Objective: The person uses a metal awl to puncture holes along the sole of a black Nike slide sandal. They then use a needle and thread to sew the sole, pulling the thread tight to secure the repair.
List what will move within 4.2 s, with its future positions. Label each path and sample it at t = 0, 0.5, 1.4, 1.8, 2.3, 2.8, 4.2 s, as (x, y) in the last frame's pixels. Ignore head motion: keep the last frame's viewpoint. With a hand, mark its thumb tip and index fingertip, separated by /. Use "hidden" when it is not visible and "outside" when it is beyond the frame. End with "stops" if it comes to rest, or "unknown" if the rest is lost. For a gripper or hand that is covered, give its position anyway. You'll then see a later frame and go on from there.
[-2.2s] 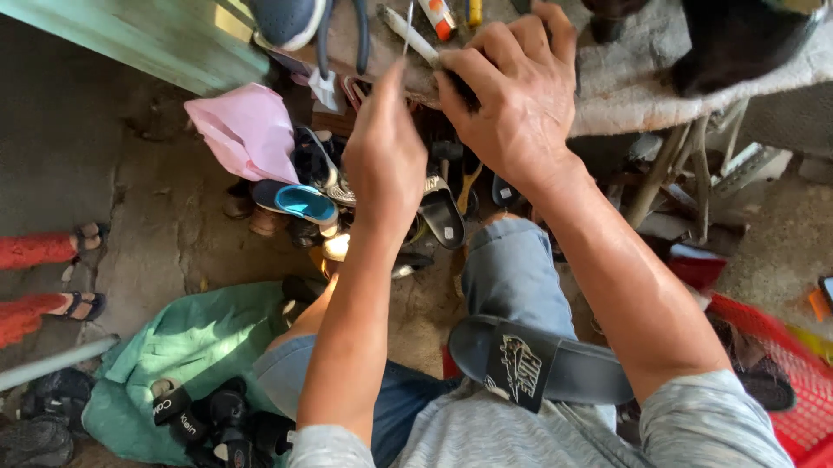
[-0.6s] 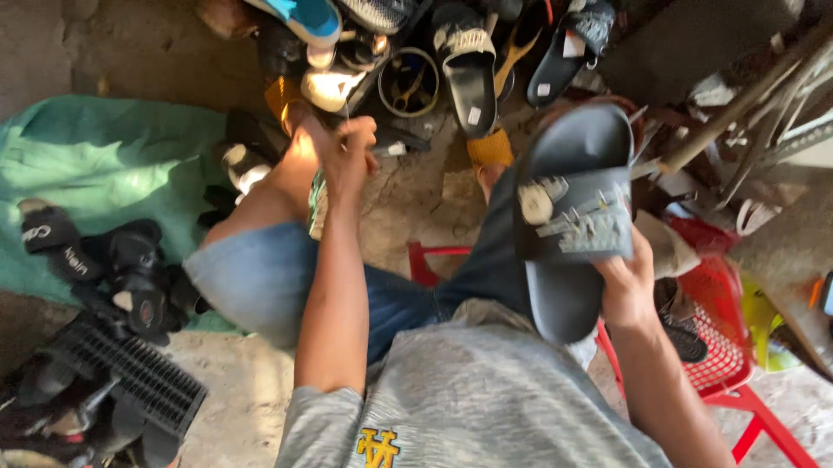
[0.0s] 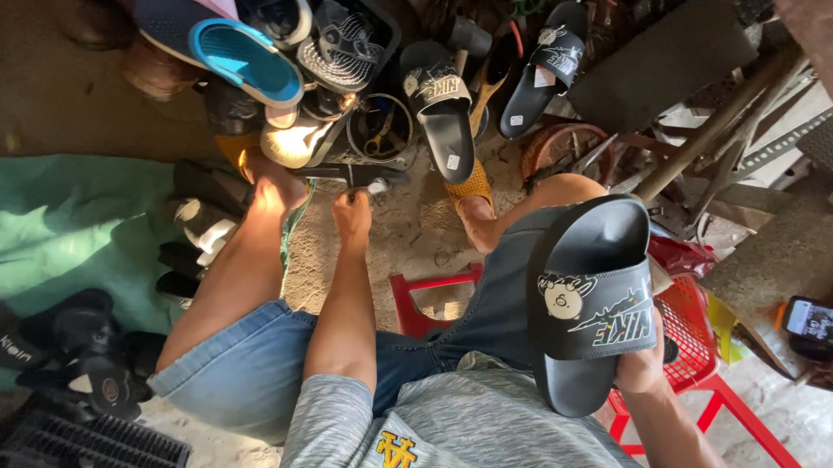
black Nike slide sandal: (592, 302) (563, 298) (529, 338) (539, 391) (579, 399) (570, 381) (524, 363)
metal awl with wooden handle: (350, 186) (393, 210) (433, 345) (468, 369) (513, 400) (540, 435) (466, 389)
dark sandal with white patch: (358, 177) (412, 241) hidden hidden hidden hidden hidden
left hand: (363, 195)/(368, 199) (400, 217)/(399, 237) (461, 347)/(452, 339) (522, 424)/(498, 362) (524, 416)/(511, 365) (529, 446)/(559, 425) (454, 392)/(486, 380)
right hand: (603, 320)/(600, 298) (581, 318)/(580, 306) (550, 381)/(566, 323) (555, 445)/(586, 398) (588, 426)/(592, 353) (598, 403)/(580, 329) (506, 405)/(548, 343)

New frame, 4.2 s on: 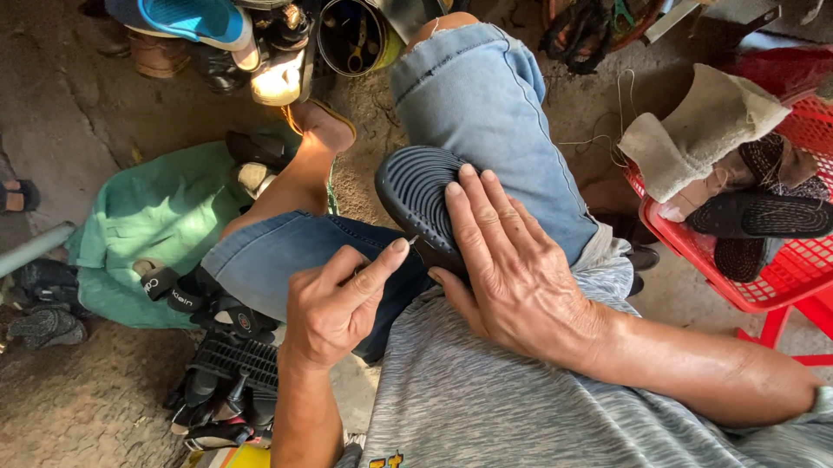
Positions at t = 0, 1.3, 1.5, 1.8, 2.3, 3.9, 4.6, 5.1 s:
black Nike slide sandal: (440, 221) (463, 265) (450, 281) (398, 293) (394, 275) (411, 280) (398, 276) (398, 276)
metal awl with wooden handle: (384, 257) (376, 275) (364, 320) (342, 293) (316, 261) hidden (311, 267) (311, 267)
spool of black thread: hidden hidden hidden hidden hidden hidden (663, 226) (807, 201)
left hand: (379, 264)/(399, 244) (375, 282)/(390, 264) (361, 332)/(374, 316) (330, 313)/(337, 300) (329, 252)/(330, 247) (336, 247)/(337, 248) (347, 327)/(349, 323) (219, 299)/(231, 292)
right hand: (429, 268)/(450, 191) (462, 338)/(494, 240) (449, 365)/(485, 287) (413, 366)/(420, 272) (641, 184)/(637, 169) (695, 229)/(706, 224) (713, 224)/(648, 145) (795, 215)/(769, 227)

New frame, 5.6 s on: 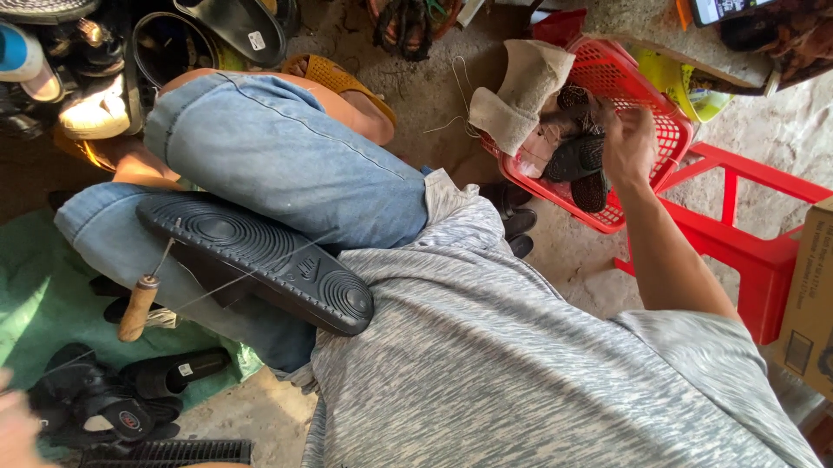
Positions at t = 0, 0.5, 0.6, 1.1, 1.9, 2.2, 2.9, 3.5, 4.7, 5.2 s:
metal awl with wooden handle: (143, 296) (143, 296) (143, 296) (143, 296) (143, 296) (143, 296) (143, 296) (160, 262) (137, 355) (172, 279)
length of sewing thread: (247, 276) (204, 302) (199, 279) (235, 189) (146, 275) (183, 269) (182, 239) (181, 217) hidden (197, 244)
left hand: (49, 375)/(54, 364) (134, 317)/(122, 306) (105, 347)/(81, 339) (79, 322)/(66, 324) (86, 333)/(96, 329) (173, 289)/(142, 263) (161, 272)/(168, 270) (167, 260)/(172, 261) (162, 321)/(152, 364) (176, 255)/(171, 237)
right hand: (614, 111)/(623, 108) (293, 293)/(279, 290) (319, 209)/(303, 209) (390, 55)/(382, 52) (212, 231)/(190, 226) (217, 257)/(192, 253) (246, 287)/(237, 284) (213, 212)/(182, 203) (209, 213)/(155, 202) (322, 199)/(306, 202)

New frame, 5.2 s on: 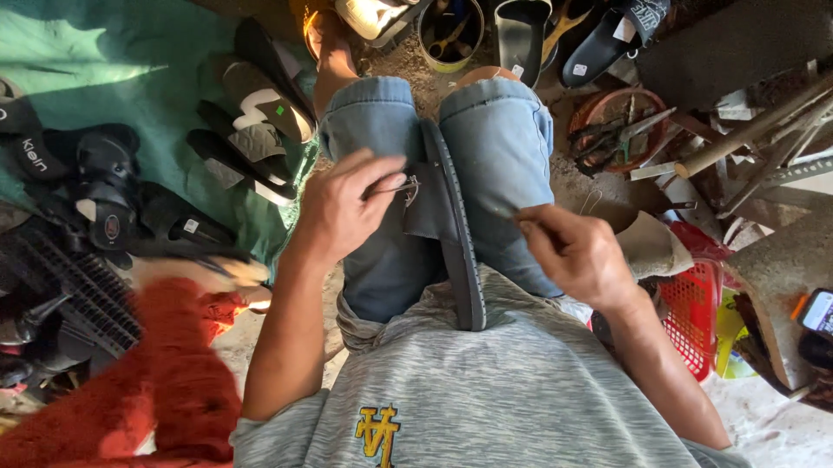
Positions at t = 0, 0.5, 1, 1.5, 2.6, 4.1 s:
metal awl with wooden handle: (380, 190) (377, 274) (312, 297) (349, 272) (391, 349) (418, 300)
length of sewing thread: (416, 182) (408, 199) (399, 216) (423, 201) (437, 260) (462, 256)
left hand: (398, 176)/(410, 163) (421, 275)/(420, 276) (359, 294)/(363, 289) (385, 262)/(389, 256) (445, 337)/(436, 334) (457, 299)/(460, 273)
right hand: (530, 231)/(513, 222) (534, 234)/(521, 247) (536, 205)/(521, 212) (585, 203)/(570, 212) (482, 209)/(487, 174) (476, 280)/(470, 273)

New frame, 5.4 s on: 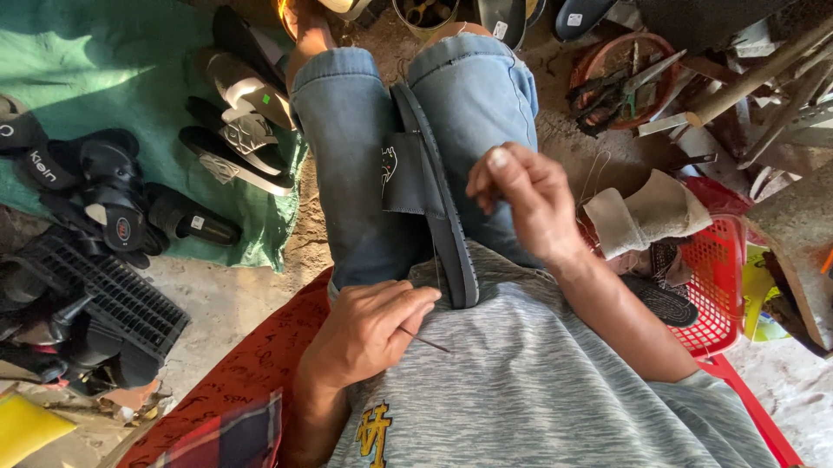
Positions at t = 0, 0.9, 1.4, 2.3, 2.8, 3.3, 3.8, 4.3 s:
black Nike slide sandal: (429, 192) (401, 192) (388, 179) (405, 173) (409, 176) (408, 179) (408, 181) (403, 187)
metal awl with wooden handle: (401, 329) (244, 267) (287, 195) (354, 162) (363, 167) (365, 166) (366, 158) (340, 157)
length of sewing thread: (436, 266) (348, 176) (348, 176) (348, 176) (348, 176) (348, 176) hidden hidden
left hand: (429, 304)/(433, 295) (261, 254)/(269, 247) (290, 233)/(284, 196) (334, 183)/(362, 151) (342, 195)/(370, 158) (346, 190)/(382, 153) (362, 173)/(399, 144) (336, 156)/(356, 156)
right hand: (496, 160)/(481, 187) (395, 232)/(398, 163) (373, 187)/(390, 130) (396, 160)/(405, 127) (403, 170)/(411, 131) (398, 187)/(411, 135) (399, 187)/(413, 135) (435, 166)/(418, 157)

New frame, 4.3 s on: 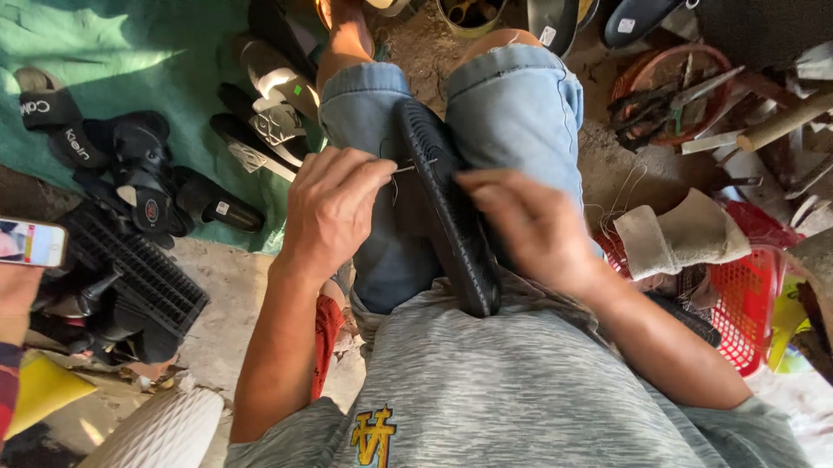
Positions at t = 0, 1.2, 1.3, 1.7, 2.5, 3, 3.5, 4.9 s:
black Nike slide sandal: (445, 208) (453, 222) (453, 222) (453, 222) (453, 222) (453, 222) (455, 216) (467, 209)
metal awl with wooden handle: (384, 173) (408, 178) (415, 176) (416, 172) (369, 209) (412, 187) (394, 206) (431, 194)
left hand: (380, 172)/(399, 173) (428, 182)/(406, 185) (428, 183)/(410, 179) (439, 177)/(409, 160) (401, 210)/(362, 211) (427, 179)/(427, 177) (411, 207)/(405, 200) (426, 177)/(417, 186)
right hand: (483, 192)/(465, 180) (461, 175)/(447, 160) (461, 182)/(444, 162) (502, 171)/(431, 175) (510, 200)/(479, 180) (627, 264)/(622, 281) (445, 215)/(469, 160) (456, 207)/(486, 188)

